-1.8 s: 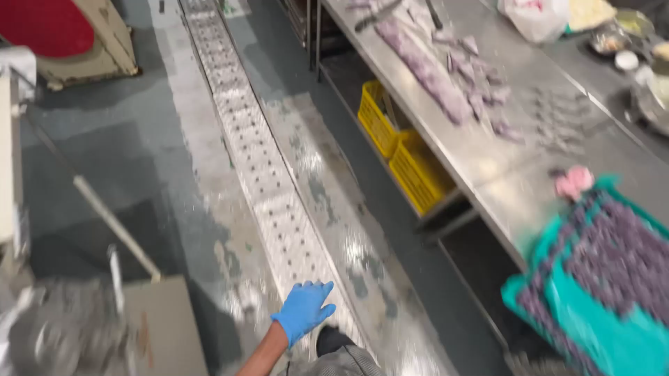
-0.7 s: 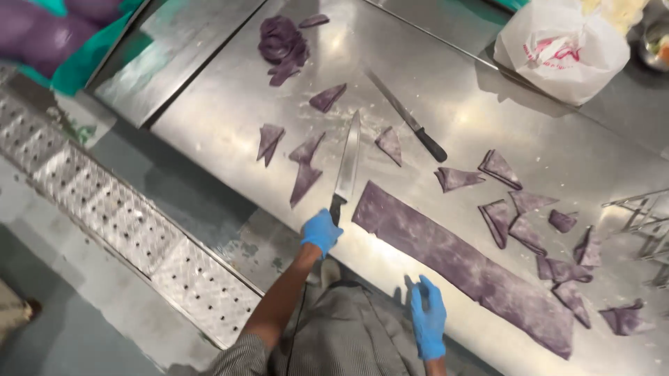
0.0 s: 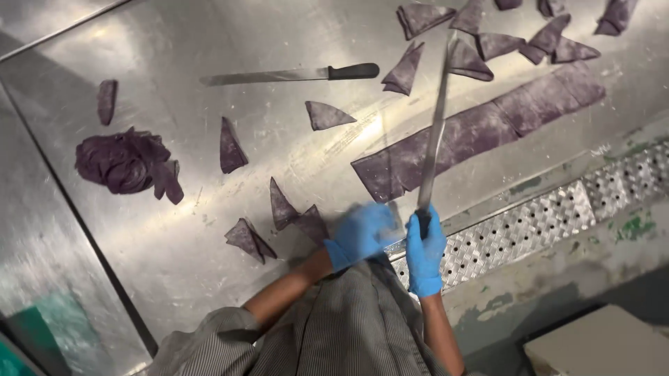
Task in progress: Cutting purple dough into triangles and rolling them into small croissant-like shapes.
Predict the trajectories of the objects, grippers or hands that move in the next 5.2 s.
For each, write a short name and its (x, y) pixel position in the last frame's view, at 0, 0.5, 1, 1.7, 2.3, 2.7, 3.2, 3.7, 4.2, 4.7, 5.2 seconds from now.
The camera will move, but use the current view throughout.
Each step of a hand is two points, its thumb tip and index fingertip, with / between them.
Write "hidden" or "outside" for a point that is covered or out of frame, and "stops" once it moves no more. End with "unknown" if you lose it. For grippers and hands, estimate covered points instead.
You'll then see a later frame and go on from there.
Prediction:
pointed knife with black handle: (435, 141) (401, 178) (393, 178) (391, 193) (393, 185) (395, 171) (419, 174) (360, 176) (361, 177) (370, 189) (352, 169)
purple dough triangle: hidden hidden hidden hidden hidden (382, 178) (343, 211) (298, 211) stops
left hand: (387, 226)/(388, 211) (379, 168)/(374, 160) (374, 164)/(373, 159) (409, 161)/(406, 134) (405, 160)/(403, 132) (377, 174)/(375, 161) (338, 203)/(339, 189) (364, 209)/(355, 188) (361, 208)/(354, 196) (391, 155)/(388, 126) (359, 196)/(340, 181)
right hand: (412, 218)/(422, 204) (395, 233)/(411, 210) (389, 226)/(405, 203) (384, 230)/(399, 206) (385, 229)/(400, 205) (387, 224)/(402, 200) (412, 236)/(431, 212) (392, 223)/(393, 195) (393, 224)/(392, 196) (390, 226)/(391, 202) (383, 223)/(383, 196)

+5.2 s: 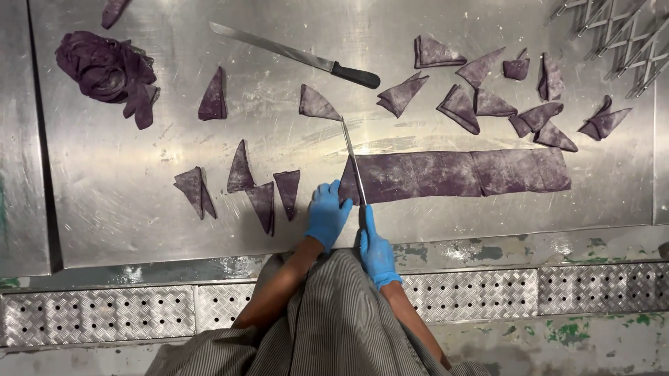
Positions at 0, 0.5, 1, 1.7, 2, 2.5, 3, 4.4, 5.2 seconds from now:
pointed knife with black handle: (354, 172) (355, 177) (380, 198) (377, 195) (372, 204) (378, 179) (381, 185) (361, 175) (364, 173)
purple dough triangle: (348, 185) (346, 191) (334, 201) (300, 228) stops
purple dough triangle: hidden hidden hidden hidden hidden hidden (372, 192) (307, 170) (307, 170)
left hand: (349, 199)/(336, 178) (346, 195)/(337, 184) (350, 197)/(351, 178) (364, 177)/(367, 170) (394, 180)/(400, 155) (408, 205)/(427, 183) (370, 182)/(370, 161) (360, 209)/(357, 189) (365, 192)/(347, 165)
right hand: (363, 233)/(372, 208) (364, 235)/(373, 212) (367, 251)/(388, 230) (362, 249)/(383, 228) (357, 246)/(379, 225) (353, 245)/(374, 226) (359, 242)/(380, 222) (375, 229)/(383, 202) (372, 234)/(381, 208)

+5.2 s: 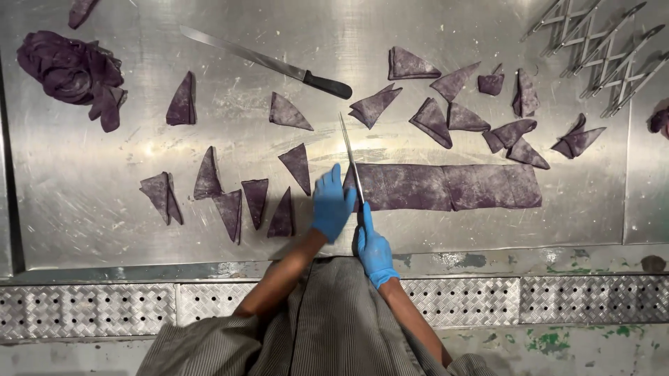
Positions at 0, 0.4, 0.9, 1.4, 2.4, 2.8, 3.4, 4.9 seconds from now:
pointed knife with black handle: (353, 170) (352, 172) (385, 188) (385, 192) (382, 188) (376, 206) (376, 201) (373, 186)
purple dough triangle: (351, 185) (349, 186) (324, 204) (347, 241) stops
left hand: (354, 187)/(337, 162) (354, 198)/(345, 194) (330, 206)/(324, 173) (370, 177)/(370, 169) (365, 173)/(366, 168) (398, 182)/(402, 156) (396, 182)/(402, 155) (354, 209)/(357, 200)
right hand: (360, 229)/(369, 205) (359, 228)/(368, 203) (367, 243)/(388, 222) (366, 240)/(388, 222) (363, 238)/(385, 220) (360, 239)/(383, 221) (355, 238)/(376, 219) (386, 242)/(394, 215)

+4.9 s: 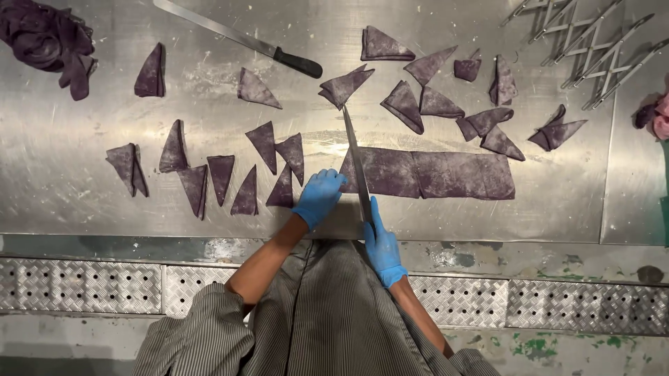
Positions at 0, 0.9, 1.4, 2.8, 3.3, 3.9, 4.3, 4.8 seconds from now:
pointed knife with black handle: (358, 169) (363, 185) (360, 167) (377, 187) (369, 203) (374, 200) (388, 182) (386, 178)
purple dough triangle: hidden hidden (344, 177) (331, 175) stops
left hand: (338, 191)/(341, 182) (399, 163)/(412, 134) (351, 185)/(347, 171) (369, 161)/(371, 151) (406, 182)/(421, 156) (412, 194)/(434, 171) (383, 167)/(386, 151) (374, 176)/(371, 166)
right hand: (367, 225)/(377, 199) (363, 227)/(375, 204) (360, 225)/(372, 202) (356, 237)/(380, 219) (352, 236)/(377, 218) (352, 233)/(375, 219) stops

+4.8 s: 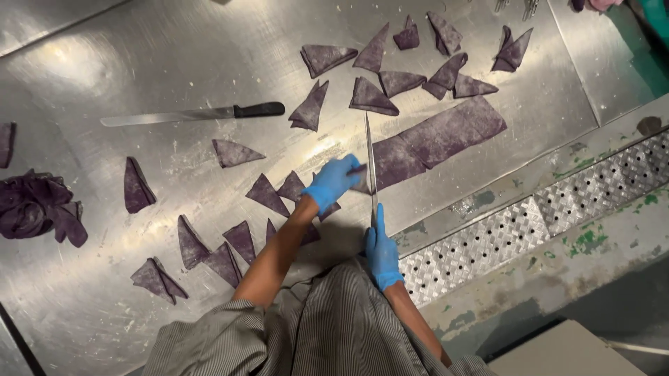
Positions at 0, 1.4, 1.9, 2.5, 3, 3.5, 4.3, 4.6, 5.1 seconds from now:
pointed knife with black handle: (371, 170) (367, 174) (374, 183) (356, 165) (404, 177) (397, 183) (392, 183) (395, 195) (397, 193)
purple dough triangle: (361, 180) (330, 196) stops
purple dough triangle: hidden hidden hidden (371, 198) hidden hidden hidden (397, 205) (397, 205)
left hand: (360, 174)/(353, 167) (388, 181)/(378, 163) (382, 156)/(366, 135) (363, 194)/(352, 189) (374, 177)/(366, 156) (376, 166)/(370, 158) (385, 155)/(379, 135) (434, 166)/(443, 135) (435, 167)/(444, 137)
right hand: (371, 230)/(384, 206) (396, 218)/(393, 190) (392, 217)/(391, 190) (385, 213)/(386, 204) (408, 232)/(419, 206) (404, 237)/(414, 209) (399, 238)/(410, 212) (396, 239)/(408, 215) (393, 239)/(405, 216)

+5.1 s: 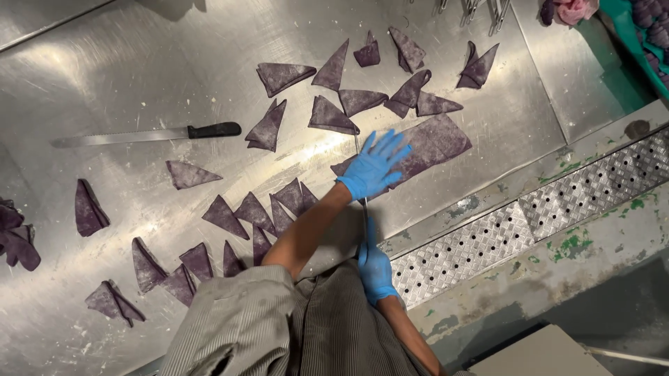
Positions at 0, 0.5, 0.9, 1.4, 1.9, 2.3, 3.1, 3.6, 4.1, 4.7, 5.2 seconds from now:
pointed knife with black handle: (364, 196) (364, 181) (366, 184) (366, 182) (399, 179) (430, 166) (362, 177) (361, 176) (376, 183) (360, 177) (386, 184)
purple dough triangle: hidden (352, 176) (355, 179) (355, 177) (339, 177) (320, 190) stops
purple dough triangle: hidden hidden hidden hidden hidden hidden hidden hidden hidden (361, 190) (334, 218)
folded purple dough triangle: (331, 117) (331, 117) (331, 117) (331, 117) (331, 117) (337, 120) (294, 128) stops
left hand: (399, 171)/(407, 142) (351, 171)/(345, 161) (347, 172)/(343, 164) (341, 168)/(339, 159) (326, 167)/(324, 153) (332, 115)/(320, 114) (369, 209)/(358, 193) (373, 205)/(361, 194) (392, 147)/(387, 118) (367, 197)/(355, 195) (342, 219)/(330, 203)
right hand: (362, 242)/(374, 219) (364, 238)/(376, 215) (371, 238)/(381, 213) (376, 237)/(385, 213) (402, 242)/(414, 215) (432, 229)/(445, 202) (402, 218)/(396, 192) (402, 220)/(396, 196) (402, 221)/(396, 199) (396, 221)/(390, 196) (409, 232)/(410, 206)

